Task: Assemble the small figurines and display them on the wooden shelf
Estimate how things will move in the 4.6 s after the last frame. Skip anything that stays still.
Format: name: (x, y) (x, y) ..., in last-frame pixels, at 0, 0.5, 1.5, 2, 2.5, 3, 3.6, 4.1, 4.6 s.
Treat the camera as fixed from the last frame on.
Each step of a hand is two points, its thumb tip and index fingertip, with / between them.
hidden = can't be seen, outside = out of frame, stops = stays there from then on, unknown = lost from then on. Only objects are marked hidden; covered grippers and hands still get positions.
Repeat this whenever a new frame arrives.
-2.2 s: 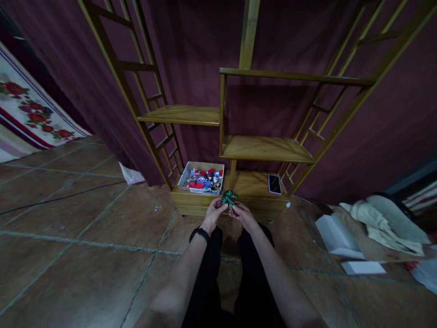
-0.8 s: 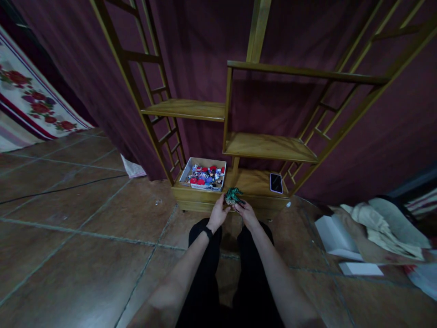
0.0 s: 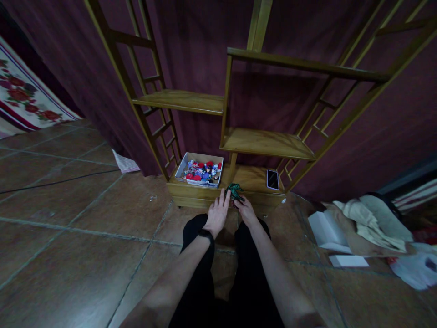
green patterned figurine: (235, 191) (235, 191) (226, 192) (225, 192) (228, 194) stops
left hand: (222, 208)/(230, 192) (225, 210)/(240, 198) (229, 199)/(224, 190) (227, 199)/(225, 194) (229, 201)/(227, 194) (230, 204)/(226, 192) (227, 199)/(227, 195) stops
right hand: (235, 202)/(236, 198) (236, 201)/(237, 198) (225, 203)/(227, 198) (229, 200)/(229, 199) (239, 195)/(235, 195) (236, 199)/(235, 198) (236, 198)/(236, 197) (234, 201)/(232, 196) (234, 202)/(233, 195)

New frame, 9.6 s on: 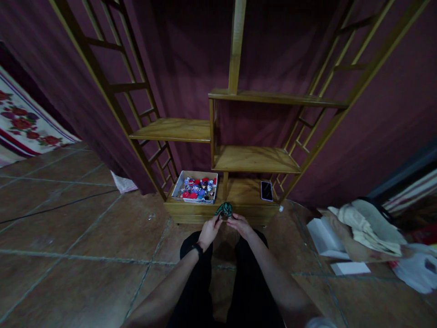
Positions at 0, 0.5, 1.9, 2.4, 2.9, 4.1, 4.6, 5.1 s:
green patterned figurine: (225, 210) (226, 209) (228, 204) (233, 204) (238, 210) (236, 213) (243, 216) (239, 213)
left hand: (222, 221)/(223, 215) (226, 218)/(223, 217) (224, 218)/(223, 209) (230, 217)/(229, 209) (234, 223)/(235, 214) (231, 232)/(236, 219) (231, 234)/(237, 222) (231, 228)/(234, 217)
right hand: (230, 221)/(229, 217) (231, 221)/(231, 217) (233, 218)/(234, 216) (225, 226)/(222, 225) (228, 224)/(222, 223) (239, 228)/(238, 223) (240, 230)/(239, 225) unknown

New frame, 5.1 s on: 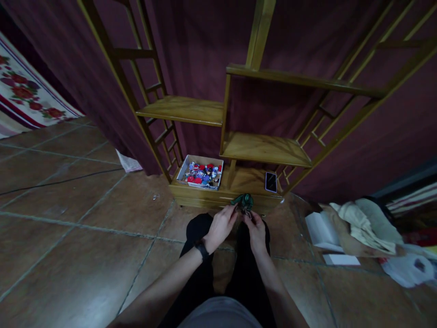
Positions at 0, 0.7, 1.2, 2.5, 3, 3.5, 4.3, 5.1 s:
green patterned figurine: (246, 201) (240, 202) (243, 205) (245, 202) (247, 206) (252, 209) (251, 207) (247, 198)
left hand: (237, 214)/(240, 205) (235, 214)/(235, 210) (235, 215)/(236, 214) (242, 217)/(235, 210) (244, 215)/(239, 208) (245, 221)/(242, 218) (245, 219)/(244, 218) (243, 212)/(242, 205)

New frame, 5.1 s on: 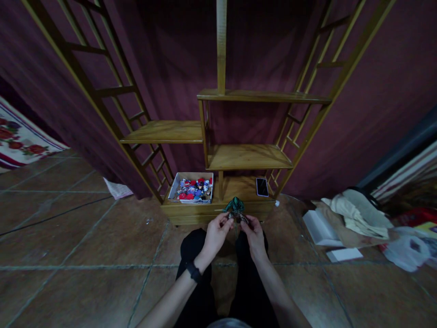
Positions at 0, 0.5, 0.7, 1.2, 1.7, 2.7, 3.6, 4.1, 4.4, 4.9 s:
green patterned figurine: (236, 207) (233, 208) (232, 206) (234, 204) (235, 206) (251, 220) (248, 219) (240, 199) (238, 195) (239, 192)
left hand: (233, 221)/(232, 214) (231, 220)/(232, 216) (229, 217)/(231, 216) (228, 211)/(227, 212) (233, 214)/(233, 210) (235, 236)/(242, 225) (235, 233)/(239, 224) (236, 215)/(234, 209) (236, 210)/(235, 203) (239, 209)/(240, 202)

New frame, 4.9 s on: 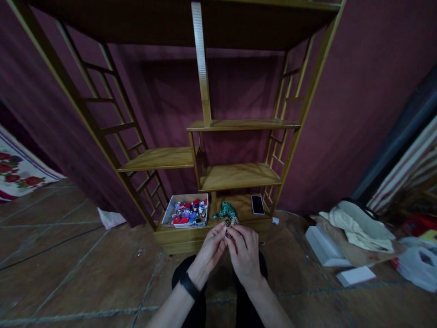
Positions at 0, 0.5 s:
green patterned figurine: (227, 212) (233, 196)
left hand: (228, 230)/(230, 223) (231, 211)/(229, 205)
right hand: (231, 240)/(227, 229) (249, 213)/(250, 205)

